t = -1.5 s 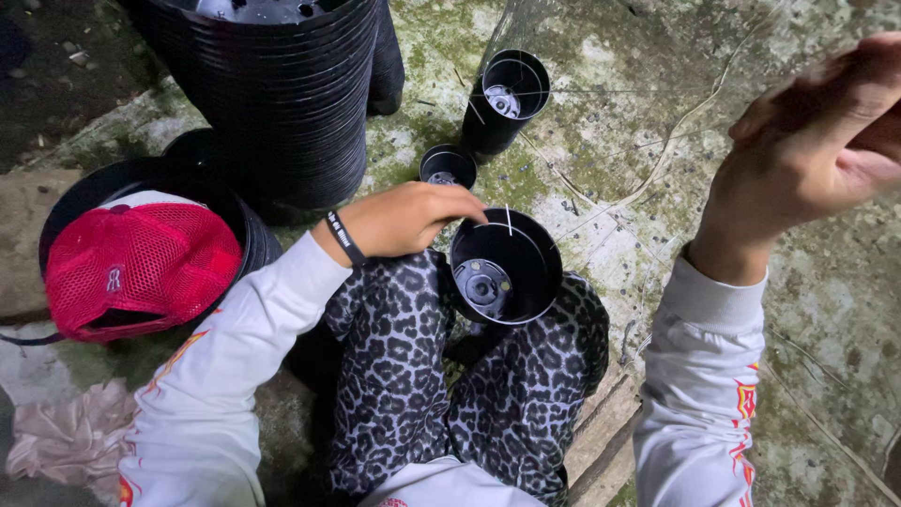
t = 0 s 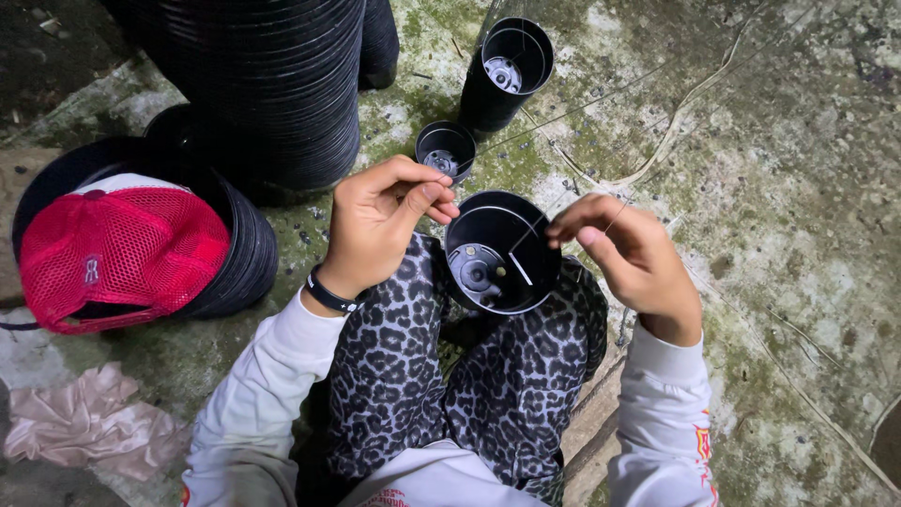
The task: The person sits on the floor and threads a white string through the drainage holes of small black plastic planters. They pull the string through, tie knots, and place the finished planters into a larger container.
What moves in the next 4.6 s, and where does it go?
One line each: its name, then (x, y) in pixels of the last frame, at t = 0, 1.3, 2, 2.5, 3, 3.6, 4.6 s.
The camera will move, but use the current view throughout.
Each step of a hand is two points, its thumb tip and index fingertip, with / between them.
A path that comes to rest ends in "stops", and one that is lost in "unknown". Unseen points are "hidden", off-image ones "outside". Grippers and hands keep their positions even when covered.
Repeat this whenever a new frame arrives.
small black plastic planter: (501, 253) (510, 250) (504, 246) (503, 245) (497, 235) (484, 235) (475, 244)
thin white wire hanger: (566, 118) (597, 148) (594, 185) (548, 113) (531, 81) (371, 45) (299, 97)
left hand: (436, 185)/(448, 180) (441, 218)/(448, 212) (425, 230)/(432, 221) (454, 182)/(462, 191) (473, 185)/(442, 190) (449, 181)/(413, 192) (443, 188)/(407, 200)
right hand: (580, 230)/(563, 227) (588, 244)/(586, 237) (578, 242)/(580, 238) (580, 227)/(583, 224) (587, 227)/(591, 223) (562, 230)/(571, 220) (555, 230)/(562, 223)

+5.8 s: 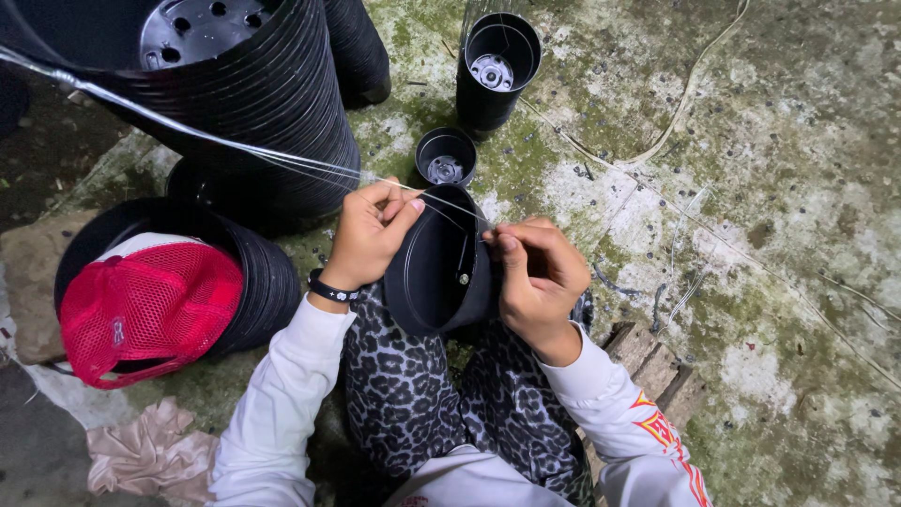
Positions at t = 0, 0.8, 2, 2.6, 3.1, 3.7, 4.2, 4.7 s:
small black plastic planter: (442, 261) (450, 239) (455, 240) (475, 253) (479, 253) (476, 242) (484, 246) (483, 265)
thin white wire hanger: (239, 149) (310, 64) (454, 87) (482, 78) (500, 84) (464, 89) (466, 98) (443, 107)
left hand: (420, 202)/(387, 222) (410, 199)/(379, 222) (406, 200)/(381, 220) (426, 211)/(407, 227) (434, 213)/(414, 226) (425, 204)/(406, 218) (442, 239)/(448, 246) (473, 259)/(471, 261)
right hand: (504, 232)/(500, 229) (522, 205)/(529, 175) (510, 218)/(508, 209) (511, 233)/(529, 215) (527, 217)/(543, 228) (420, 303)/(421, 259) (537, 255)/(535, 243) (521, 258)/(530, 231)

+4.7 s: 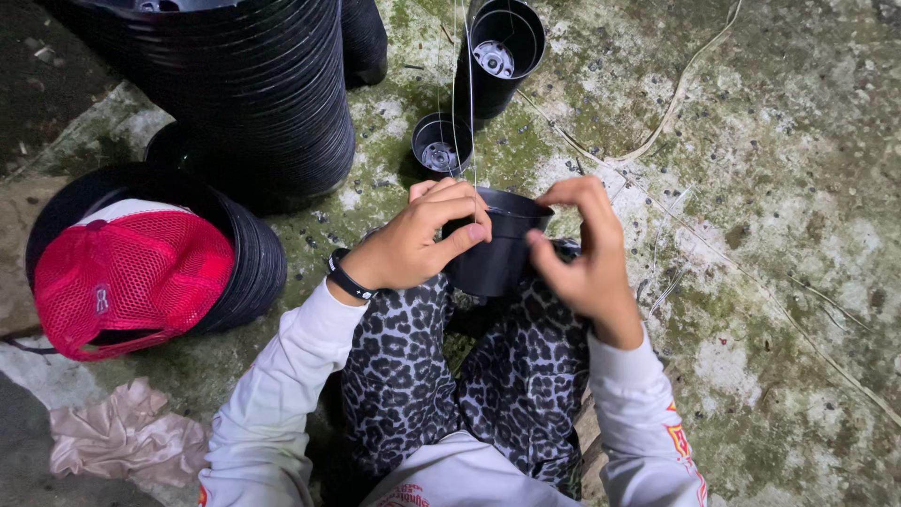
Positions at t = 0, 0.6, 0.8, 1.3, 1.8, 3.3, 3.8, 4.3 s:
thin white wire hanger: (465, 77) (447, 89) (480, 76) (504, 64) (508, 76) (481, 87) (386, 107) (334, 106)
left hand: (485, 233)/(481, 236) (489, 232)/(511, 203) (493, 239)/(501, 213) (510, 236)/(494, 222) (513, 235)/(501, 227) (519, 238)/(504, 232) stops
right hand: (531, 236)/(543, 208) (483, 237)/(493, 225) (524, 233)/(530, 231) (547, 237)/(547, 235) (546, 234)/(546, 233) (546, 243)/(548, 239) (541, 239)/(542, 241) (541, 240)/(540, 237)

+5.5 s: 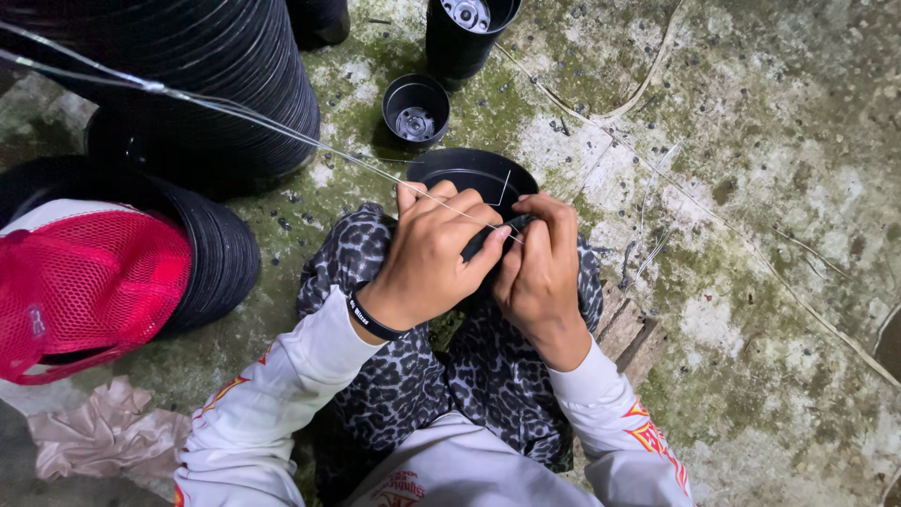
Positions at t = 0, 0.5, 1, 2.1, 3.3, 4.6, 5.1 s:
small black plastic planter: (473, 208) (472, 208) (467, 214) (474, 225) (481, 206) (477, 233) (479, 223)
thin white wire hanger: (239, 113) (233, 113) (231, 96) (308, 74) (246, 247) (453, 26) (480, 59)
left hand: (505, 231)/(491, 232) (505, 238)/(494, 235) (493, 234)/(481, 227) (494, 250)/(484, 247) (486, 286)/(494, 271) (441, 247)/(435, 187) (430, 227)/(436, 169)
right hand: (516, 234)/(519, 225) (511, 233)/(514, 224) (513, 242)/(523, 207) (505, 247)/(515, 238) (501, 273)/(518, 269) (526, 198)/(529, 176) (529, 216)/(548, 189)

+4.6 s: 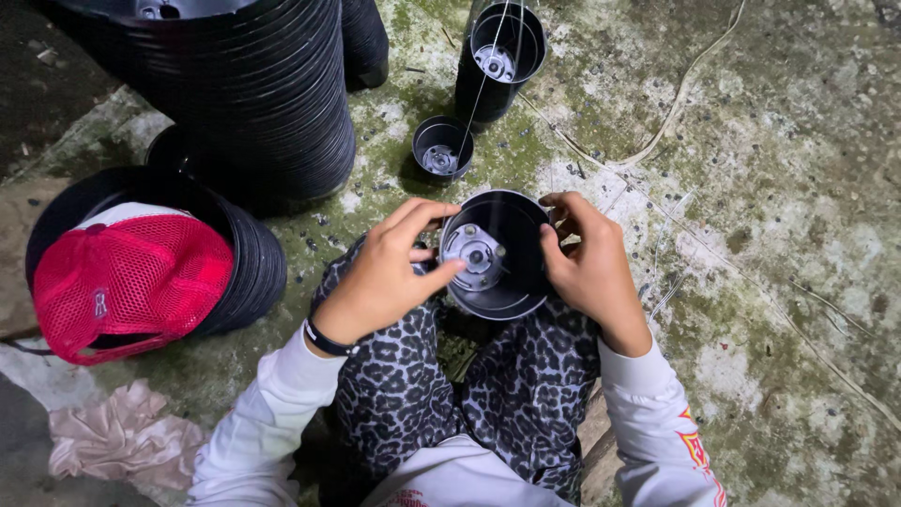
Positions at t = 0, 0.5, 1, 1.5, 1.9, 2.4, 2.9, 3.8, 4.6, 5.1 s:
small black plastic planter: (497, 255) (498, 246) (496, 276) stops
thin white wire hanger: (484, 77) (507, 105) (514, 180) (540, 176) (533, 146) (537, 142) (541, 163) (536, 167) (563, 166) (581, 169)
left hand: (463, 265)/(461, 211) (455, 247)/(463, 195) (449, 266)/(456, 222) (452, 269)/(452, 249) (450, 273)/(447, 243) (444, 263)/(441, 239) (450, 263)/(436, 240) (450, 252)/(433, 251) (439, 250)/(453, 236) (443, 257)/(456, 248)
right hand: (542, 226)/(546, 207) (544, 243)/(563, 219) (545, 260)/(557, 247) (547, 262)/(554, 259) (553, 265)/(559, 260) (557, 259)/(559, 260) (555, 259)/(562, 260) (559, 256)/(567, 253) (436, 310)/(444, 262) (441, 308)/(451, 261)

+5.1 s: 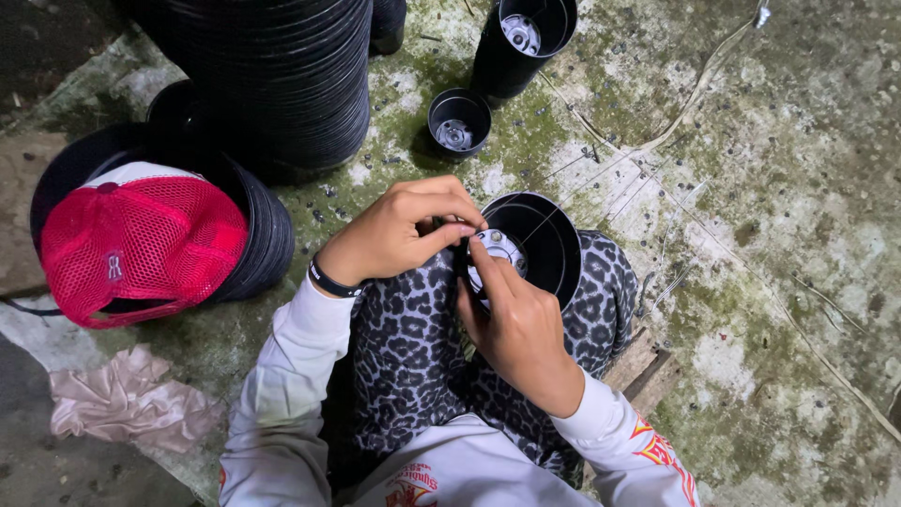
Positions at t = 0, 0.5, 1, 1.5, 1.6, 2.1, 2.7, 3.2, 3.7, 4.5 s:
small black plastic planter: (521, 255) (521, 253) (521, 253) (522, 250) (523, 249) (514, 237) (528, 135) (543, 145) (550, 157) (544, 158)
thin white wire hanger: (619, 148) (625, 156) (625, 143) (631, 145) (633, 147) (646, 157) outside outside outside outside
left hand: (465, 233)/(480, 224) (464, 240)/(483, 224) (462, 239)/(468, 226) (464, 242)/(451, 237) (466, 239)/(456, 234) (465, 212)/(463, 202) (511, 100)/(498, 93) (547, 126)/(556, 121) (554, 152)/(556, 150) (545, 150)/(546, 146)
right hand: (459, 286)/(474, 237) (462, 291)/(472, 233) (464, 289)/(471, 247) (467, 287)/(469, 246) (463, 289)/(469, 250) (522, 367)/(506, 316) (536, 155)/(534, 113) (581, 163)/(581, 142) (573, 177)/(574, 158) (566, 180)/(571, 160)

